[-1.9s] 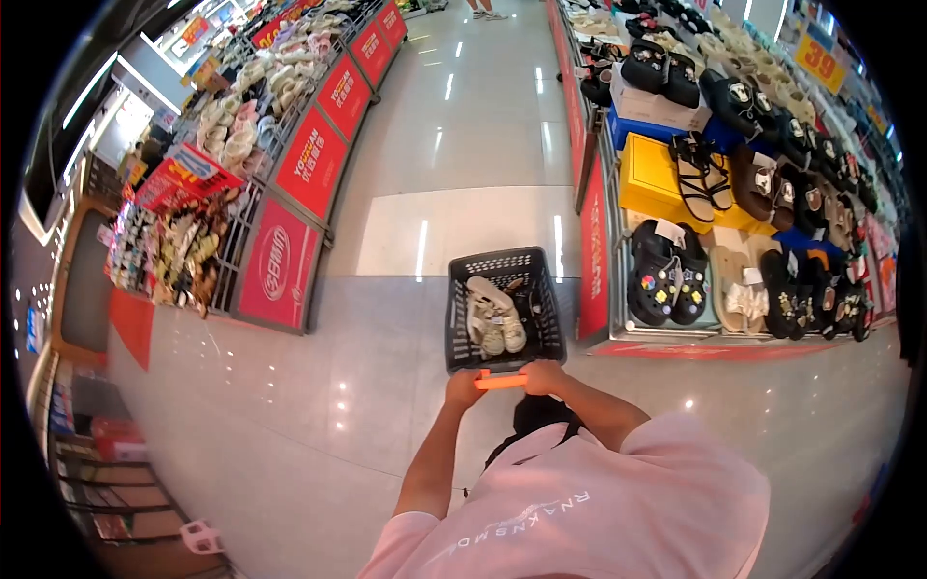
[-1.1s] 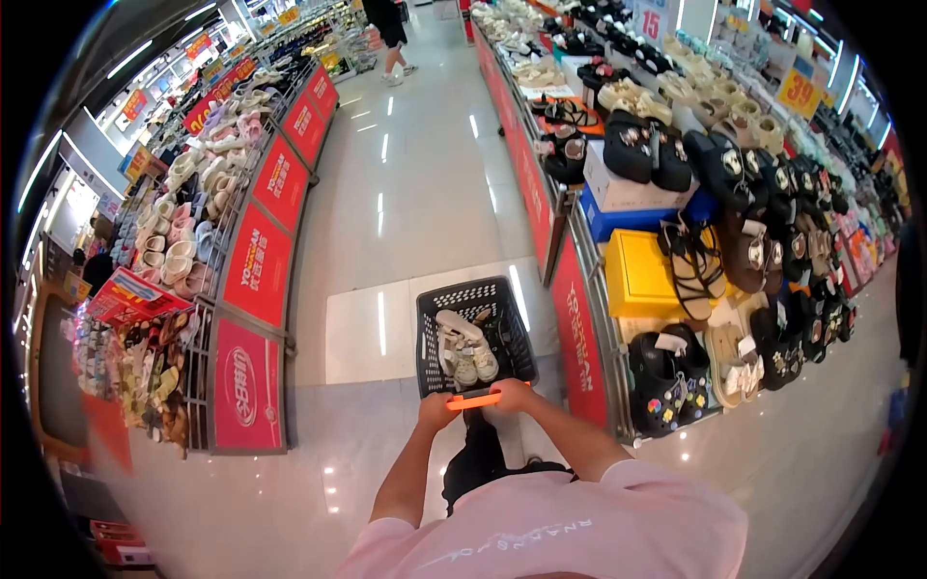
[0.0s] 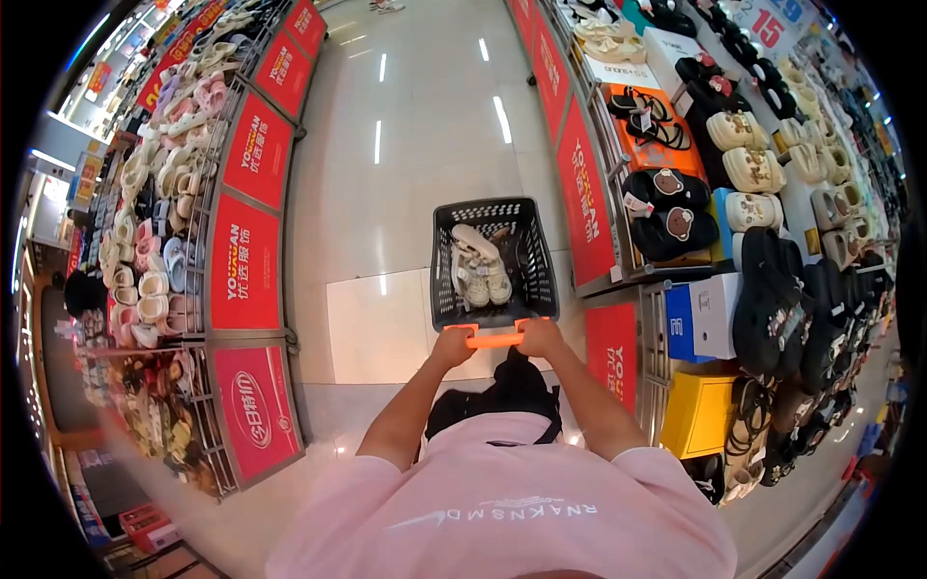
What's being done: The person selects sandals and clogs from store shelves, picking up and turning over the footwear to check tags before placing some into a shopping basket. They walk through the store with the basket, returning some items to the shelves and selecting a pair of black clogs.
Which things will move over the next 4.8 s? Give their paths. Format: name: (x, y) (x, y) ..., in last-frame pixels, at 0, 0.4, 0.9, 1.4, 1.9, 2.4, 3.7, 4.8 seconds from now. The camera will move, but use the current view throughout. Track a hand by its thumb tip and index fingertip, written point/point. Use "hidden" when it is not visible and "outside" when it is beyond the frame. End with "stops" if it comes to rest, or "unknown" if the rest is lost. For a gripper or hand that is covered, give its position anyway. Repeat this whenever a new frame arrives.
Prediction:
black shopping basket with orange handle: (492, 263) (482, 205) (465, 156) (473, 126) stops
pair of cream clogs with charms: (482, 278) (482, 278) (482, 278) (482, 278) (482, 278) (471, 174) (462, 95) (404, 17)
left hand: (476, 343)/(468, 341) (467, 272)/(464, 268) (462, 206)/(455, 206) (465, 160)/(467, 172) (470, 156)/(468, 154) (480, 185)/(483, 176) (466, 89)/(466, 84) (362, 1)/outside
right hand: (524, 343)/(523, 335) (513, 269)/(514, 264) (504, 215)/(506, 208) (504, 185)/(503, 176) (492, 162)/(494, 165) (486, 178)/(488, 181) (474, 114)/(476, 122) (443, 40)/(433, 39)

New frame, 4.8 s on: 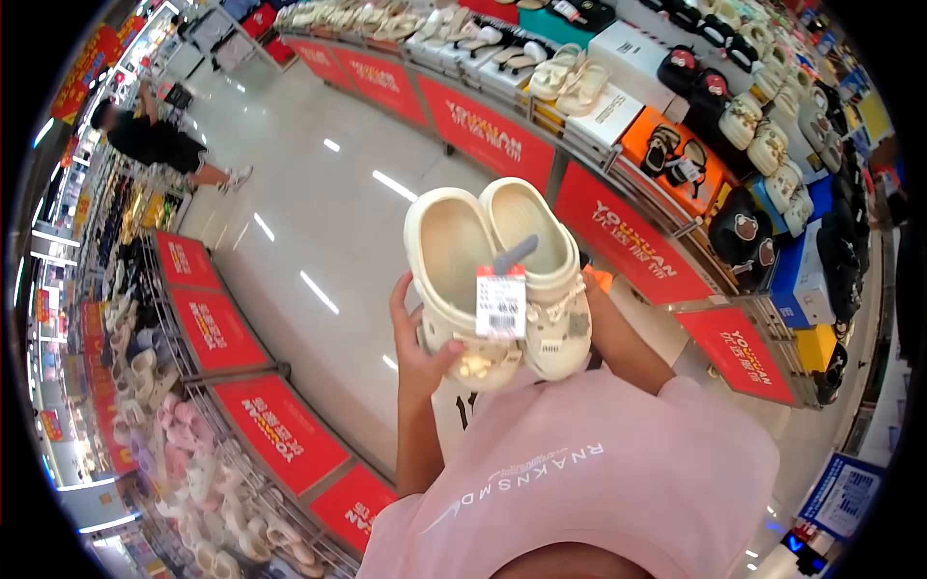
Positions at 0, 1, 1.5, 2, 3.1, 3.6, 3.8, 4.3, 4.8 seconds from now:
pair of cream clogs with charms: (497, 285) (567, 252) (620, 139) (630, 133) (625, 50) (631, 49) (629, 45) stops
left hand: (463, 337)/(406, 272) (537, 230)/(513, 208) (609, 92)/(592, 92) (605, 96)/(598, 94) (611, 11)/(608, 18) (607, 9)/(604, 17) (593, 32)/(591, 36) (563, 60)/(558, 50) (525, 271)/(521, 280)
right hand: (571, 279)/(524, 270) (612, 235)/(587, 239) (672, 117)/(654, 119) (679, 120)/(668, 119) (657, 60)/(641, 56) (654, 69)/(633, 75) (652, 67)/(634, 67) (648, 77)/(641, 79) (567, 121)/(562, 127)

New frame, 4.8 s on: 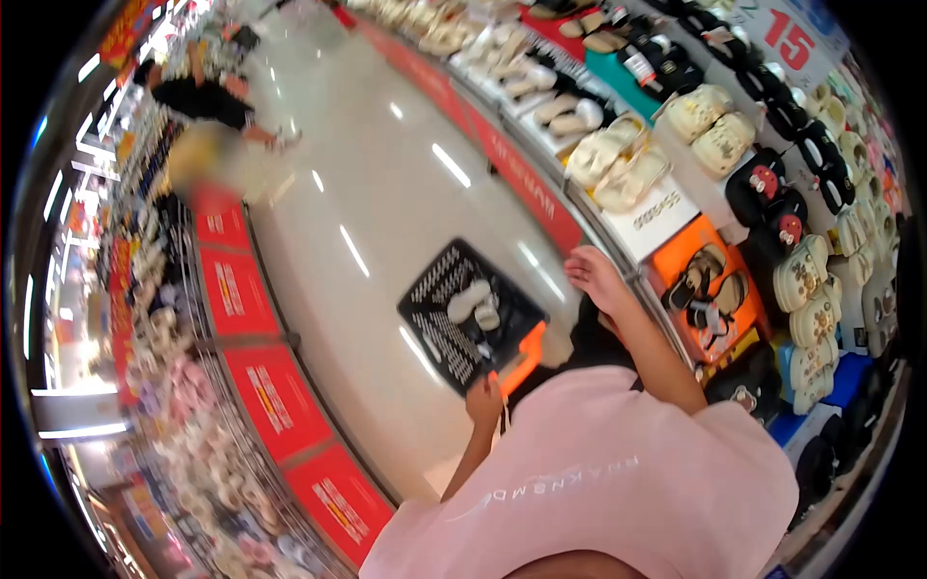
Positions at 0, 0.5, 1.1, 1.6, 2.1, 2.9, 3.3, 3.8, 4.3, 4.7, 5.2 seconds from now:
black shopping basket with orange handle: (471, 316) (468, 307) (458, 289) (451, 267) (445, 254) (437, 249) (437, 238) (444, 246) stops
pair of black thin-strap sandals with tan insoles and black heels: hidden hidden hidden hidden hidden hidden hidden hidden (476, 219) (465, 221) (466, 250)
black strappy sandals with tan heel pads: hidden hidden hidden hidden hidden hidden hidden hidden (461, 221) (449, 228) (410, 224)
left hand: (495, 379)/(491, 382) (479, 381)/(474, 390) (450, 354)/(444, 363) (436, 325)/(430, 331) (431, 308)/(428, 311) (437, 326)/(440, 318) (435, 320)/(440, 312) (428, 233)/(424, 225) (463, 227)/(456, 225) (449, 231)/(448, 226) (401, 230)/(397, 231)
right hand: (581, 251)/(574, 253) (508, 348)/(515, 352) (483, 335)/(490, 339) (464, 319)/(473, 323) (459, 302)/(467, 306) (468, 291)/(473, 293) (438, 271)/(442, 274) (477, 268)/(477, 270) (471, 224)/(482, 223) (468, 227)/(474, 225) (467, 258)/(474, 263)

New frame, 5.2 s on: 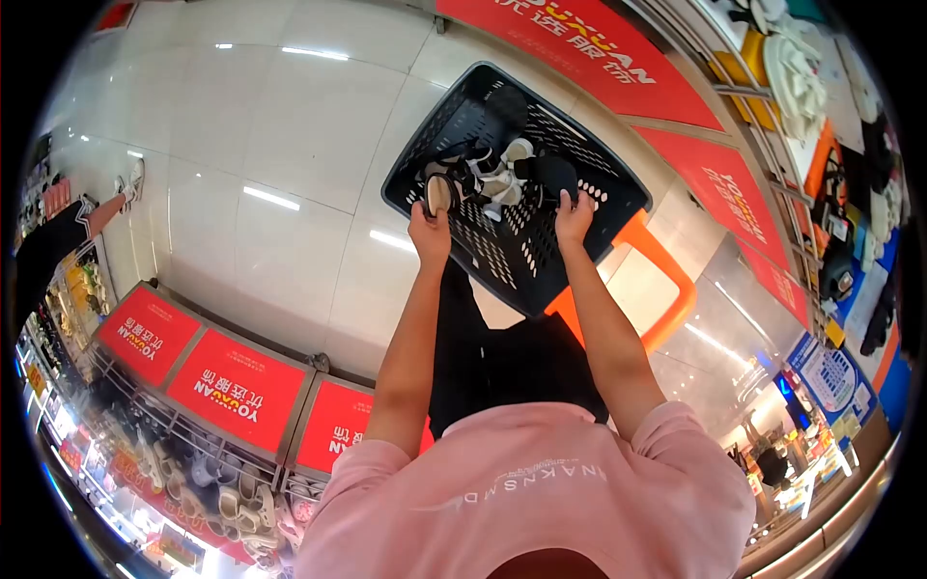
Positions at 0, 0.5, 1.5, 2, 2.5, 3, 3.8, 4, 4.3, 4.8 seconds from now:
pair of black thin-strap sandals with tan insoles and black heels: (546, 177) (575, 254) (593, 266) (527, 424) (562, 561) outside (545, 573) (612, 556) (673, 470) (776, 451)
black strappy sandals with tan heel pads: (449, 188) (440, 233) (435, 158) stops
left hand: (440, 206)/(432, 210) (411, 257)/(409, 251) (563, 235)/(549, 193) (452, 311)/(498, 307) (511, 374)/(439, 300) (446, 387)/(495, 359) (550, 448)/(588, 400) (593, 491)/(628, 449) (678, 436)/(682, 411) (748, 448)/(769, 427)
right hand: (560, 190)/(570, 192) (601, 233)/(602, 229) (586, 270)/(581, 261) (589, 299)/(556, 283) (620, 483)/(682, 409) outside (543, 495)/(586, 419) (586, 479)/(625, 414) (634, 423)/(646, 372) (750, 407)/(755, 387)

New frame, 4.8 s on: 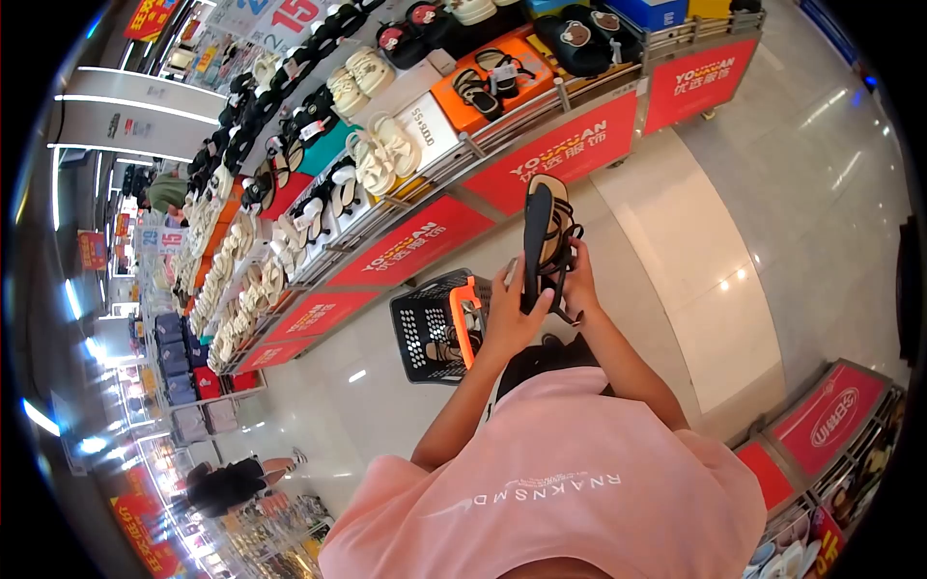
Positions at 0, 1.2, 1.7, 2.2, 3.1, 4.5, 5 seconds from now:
black shopping basket with orange handle: (437, 330) (437, 330) (437, 330) (437, 330) (438, 328) (379, 351) (356, 356)
pair of black thin-strap sandals with tan insoles and black heels: (549, 246) (432, 139) (427, 116) (424, 111) (416, 122) stops
left hand: (540, 290)/(523, 257) (411, 162)/(434, 152) (428, 142)/(425, 153) (426, 138)/(423, 143) (450, 329)/(457, 337) (381, 362)/(392, 369) (352, 378)/(357, 382)
right hand: (540, 265)/(560, 239) (447, 149)/(460, 121) (445, 122)/(456, 100) (444, 117)/(439, 106) (390, 217)/(379, 212) (372, 353)/(376, 353) (352, 374)/(354, 374)

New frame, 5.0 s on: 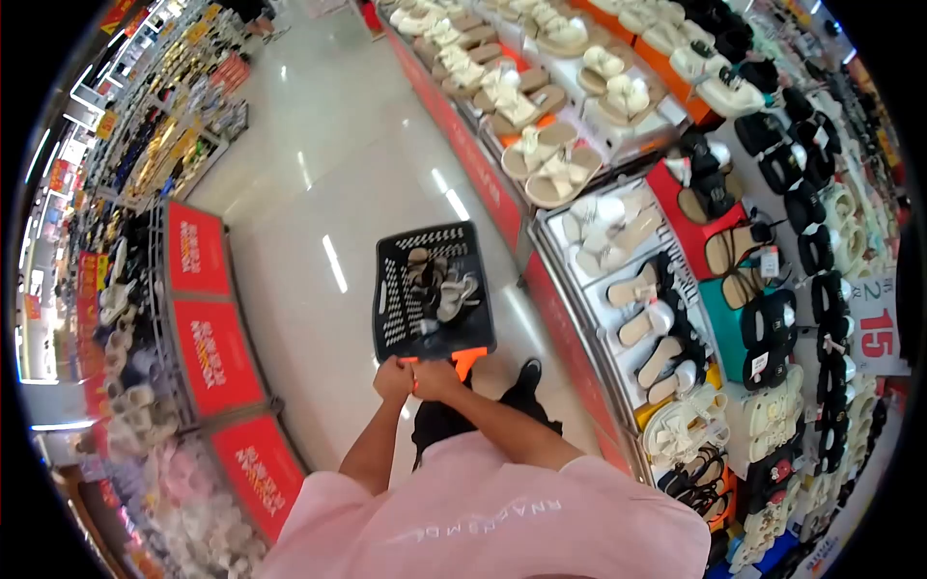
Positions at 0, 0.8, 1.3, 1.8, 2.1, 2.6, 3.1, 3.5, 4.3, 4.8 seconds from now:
black shopping basket with orange handle: (432, 294) (435, 233) (425, 212) (420, 209) stops
pair of cream bow slides with tan soles: (550, 164) (550, 164) (550, 164) (550, 164) (551, 165) (549, 171) (542, 187) (542, 184) (502, 167) (496, 188)
left hand: (404, 363)/(400, 369) (405, 288)/(403, 293) (404, 231)/(401, 243) (414, 224)/(406, 239) (426, 197)/(426, 209) (530, 152)/(506, 167) (518, 175)/(508, 187) (509, 169)/(508, 178) (468, 125)/(451, 131) (433, 163)/(425, 163)
right hand: (412, 389)/(412, 378) (404, 314)/(416, 306) (416, 256)/(418, 251) (468, 157)/(460, 160) (588, 133)/(598, 141) (573, 116)/(578, 132) (569, 146)/(575, 147) (580, 142)/(583, 148) (544, 156)/(534, 153) (552, 166)/(527, 161)

